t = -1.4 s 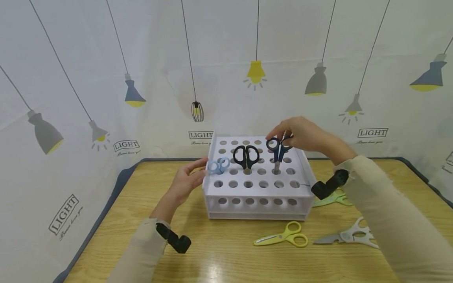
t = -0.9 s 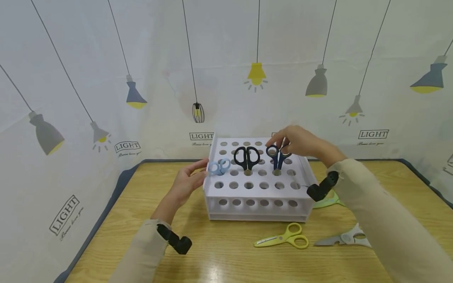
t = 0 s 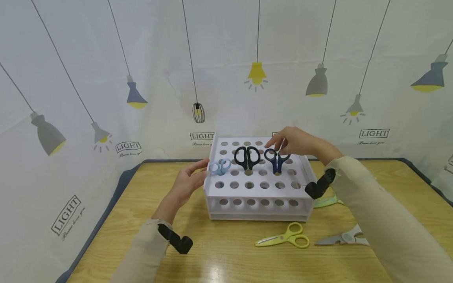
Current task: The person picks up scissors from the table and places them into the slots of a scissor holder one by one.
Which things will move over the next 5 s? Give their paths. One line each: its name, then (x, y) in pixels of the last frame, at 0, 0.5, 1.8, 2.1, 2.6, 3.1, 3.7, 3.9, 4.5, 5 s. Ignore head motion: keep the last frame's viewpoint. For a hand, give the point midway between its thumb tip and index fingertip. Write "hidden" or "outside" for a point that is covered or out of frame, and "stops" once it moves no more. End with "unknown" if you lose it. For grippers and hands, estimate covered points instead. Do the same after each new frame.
right hand: (271, 150) (276, 150) (312, 175) (313, 189) (311, 206) (306, 220) (299, 226) stops

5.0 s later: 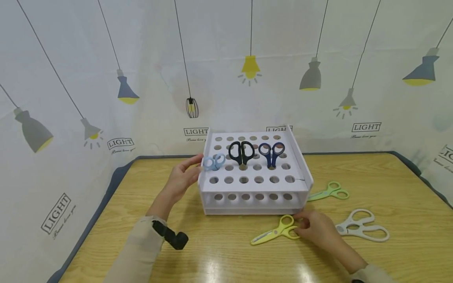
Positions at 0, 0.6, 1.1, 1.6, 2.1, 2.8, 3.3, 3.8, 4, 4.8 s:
yellow scissors: (278, 231) (279, 230) (277, 231) (278, 232) (278, 233) (272, 220) (264, 199) (248, 176) (239, 169) (220, 157)
right hand: (291, 221) (291, 217) (290, 215) (290, 213) (288, 213) (279, 200) (272, 180) (257, 157) (248, 148) (223, 137)

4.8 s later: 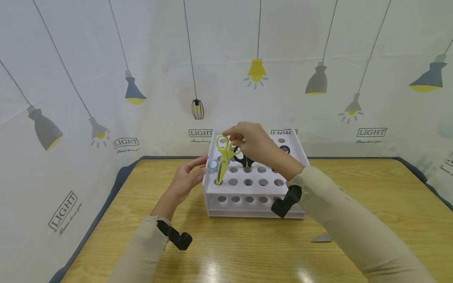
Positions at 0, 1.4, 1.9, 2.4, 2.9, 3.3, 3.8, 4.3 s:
yellow scissors: (225, 159) (219, 177) stops
right hand: (229, 139) (219, 164) (218, 168) (217, 168) (227, 164) (246, 168) (276, 176) (309, 182)

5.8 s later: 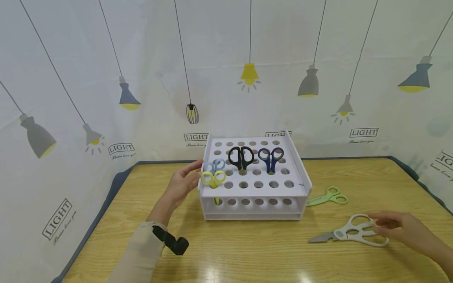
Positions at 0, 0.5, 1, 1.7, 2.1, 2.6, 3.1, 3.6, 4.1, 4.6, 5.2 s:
large white kitchen scissors: (345, 233) (345, 233) (345, 233) (345, 233) (345, 233) (344, 232) (345, 231) (344, 226) (338, 221) (328, 218) (313, 208)
right hand: (364, 218) (366, 220) (368, 222) (369, 227) (369, 226) (369, 224) (371, 222) (372, 215) (365, 204) (354, 196) (335, 181)

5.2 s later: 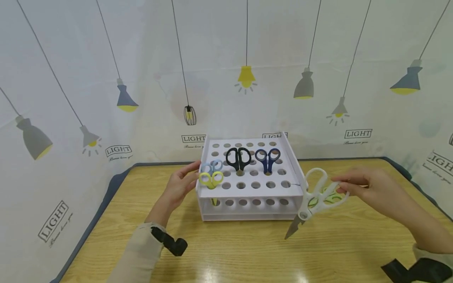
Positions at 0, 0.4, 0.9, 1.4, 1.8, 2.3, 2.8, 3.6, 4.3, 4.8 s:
large white kitchen scissors: (309, 208) (293, 197) (276, 182) (261, 169) (253, 158) (248, 153) (247, 156) (242, 168) (241, 172) (240, 172)
right hand: (330, 180) (311, 170) (292, 155) (276, 142) (267, 128) (260, 126) (258, 127) (247, 145) (243, 151) (242, 150)

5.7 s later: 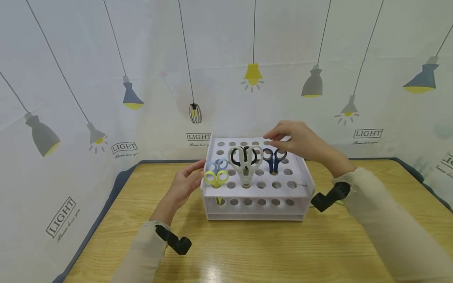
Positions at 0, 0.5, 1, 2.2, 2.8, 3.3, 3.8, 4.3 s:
right hand: (267, 142) (294, 144) (313, 158) (333, 191) (333, 193) (333, 193) stops

